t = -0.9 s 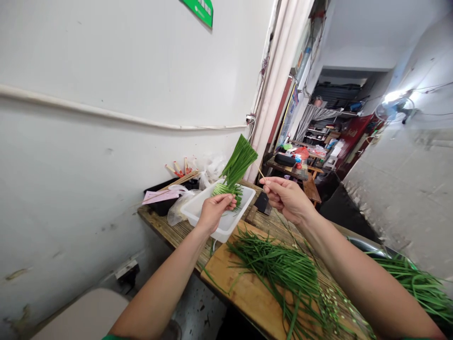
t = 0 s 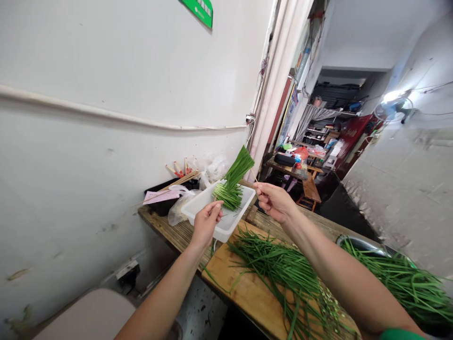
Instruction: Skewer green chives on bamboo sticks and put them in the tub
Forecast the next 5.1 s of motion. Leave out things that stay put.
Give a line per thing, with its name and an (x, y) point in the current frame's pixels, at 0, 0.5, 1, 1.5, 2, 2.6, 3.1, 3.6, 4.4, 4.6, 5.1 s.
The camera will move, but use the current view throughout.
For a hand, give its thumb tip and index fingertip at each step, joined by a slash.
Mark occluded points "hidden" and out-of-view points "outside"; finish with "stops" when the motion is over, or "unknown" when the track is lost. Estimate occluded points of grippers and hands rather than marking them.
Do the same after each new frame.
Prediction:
skewer of green chives: (237, 169) (233, 183) (230, 193) (234, 189) stops
left hand: (221, 206)/(223, 201) (199, 246)/(201, 241) (206, 254)/(206, 254) (278, 294)/(275, 288) outside (305, 277)/(311, 257) (321, 300)/(333, 286) (283, 307)/(293, 302) (283, 279)/(286, 271) (296, 283)/(296, 277) (299, 284)/(300, 285)

